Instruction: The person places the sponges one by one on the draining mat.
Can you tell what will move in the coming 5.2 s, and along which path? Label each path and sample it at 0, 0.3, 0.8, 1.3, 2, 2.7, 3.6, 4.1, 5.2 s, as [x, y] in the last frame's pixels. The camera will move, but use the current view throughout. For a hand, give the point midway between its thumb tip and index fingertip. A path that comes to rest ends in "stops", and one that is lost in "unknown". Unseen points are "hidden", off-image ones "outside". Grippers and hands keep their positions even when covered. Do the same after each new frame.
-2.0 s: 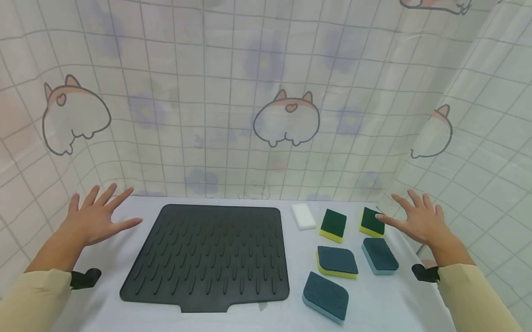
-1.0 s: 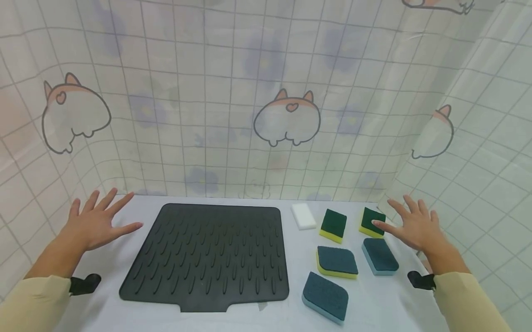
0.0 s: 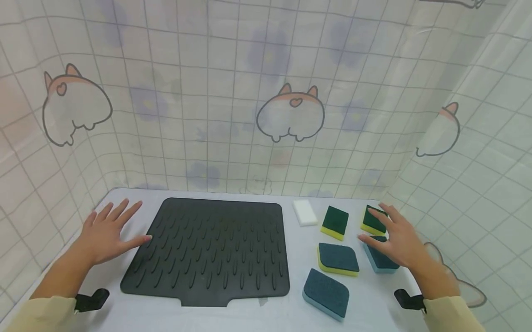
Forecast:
left hand: [150, 217] [154, 222] [158, 229] [157, 232] [154, 231] [153, 233] stops
right hand: [361, 222] [354, 229] [346, 239] [340, 249] [330, 264] [327, 279] [326, 290] stops

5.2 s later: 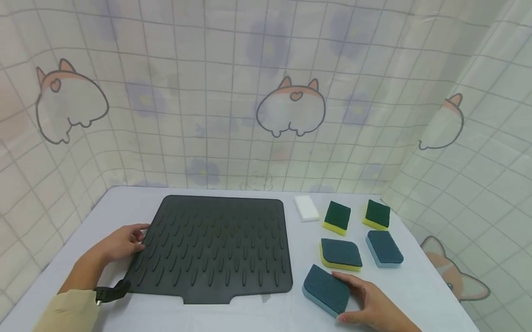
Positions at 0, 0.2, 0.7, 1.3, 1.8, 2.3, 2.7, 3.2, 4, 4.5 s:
blue sponge with dark teal scouring top: [327, 290] [326, 290] [326, 289] [323, 286] [318, 282] [316, 278] [311, 277] [305, 274] [297, 270] [288, 269]
right hand: [330, 287] [329, 286] [329, 286] [326, 284] [322, 278] [320, 275] [316, 272] [310, 270] [303, 266] [295, 266]

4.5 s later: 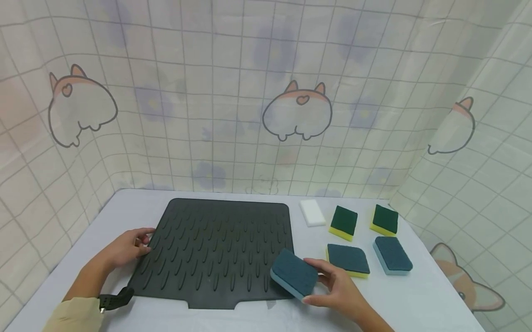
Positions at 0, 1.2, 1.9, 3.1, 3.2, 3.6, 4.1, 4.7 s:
blue sponge with dark teal scouring top: [294, 274] [278, 269] [268, 266] [250, 258] [248, 258] [240, 254] [230, 253] [225, 249]
right hand: [300, 271] [285, 266] [275, 263] [258, 256] [256, 255] [249, 253] [240, 251] [234, 248]

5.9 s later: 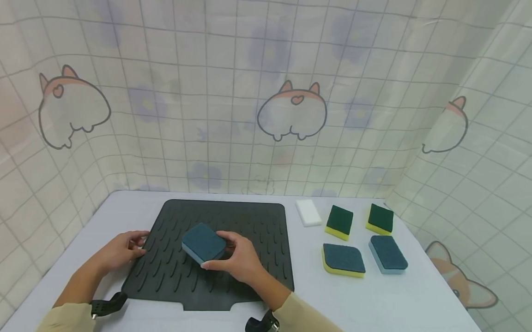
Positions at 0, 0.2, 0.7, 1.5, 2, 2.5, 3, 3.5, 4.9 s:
blue sponge with dark teal scouring top: [204, 244] [201, 245] [195, 248] [190, 246] [189, 246] [189, 247] [190, 246] [187, 247] [175, 249]
right hand: [212, 244] [209, 244] [203, 246] [197, 246] [195, 246] [196, 249] [197, 247] [195, 248] [186, 252]

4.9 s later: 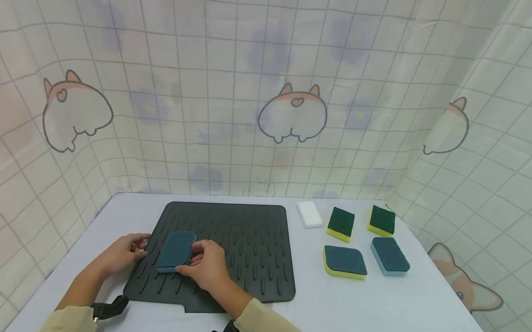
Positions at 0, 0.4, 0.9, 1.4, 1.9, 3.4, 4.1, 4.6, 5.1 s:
right hand: [188, 254] [187, 254] [187, 254] [190, 254] [195, 255] [235, 254] [260, 252] [280, 251] [298, 252]

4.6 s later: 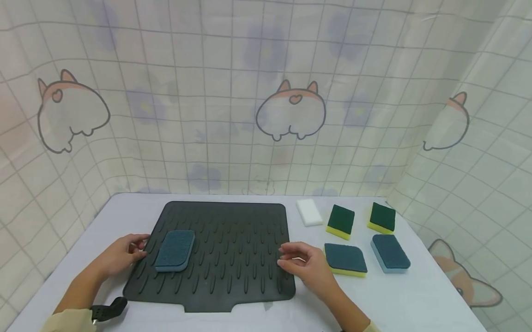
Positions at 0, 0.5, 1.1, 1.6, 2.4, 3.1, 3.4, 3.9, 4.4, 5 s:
right hand: [279, 250] [298, 251] [314, 253] [326, 256] [346, 254] [352, 251] [350, 249] [347, 250] [345, 251] [343, 253]

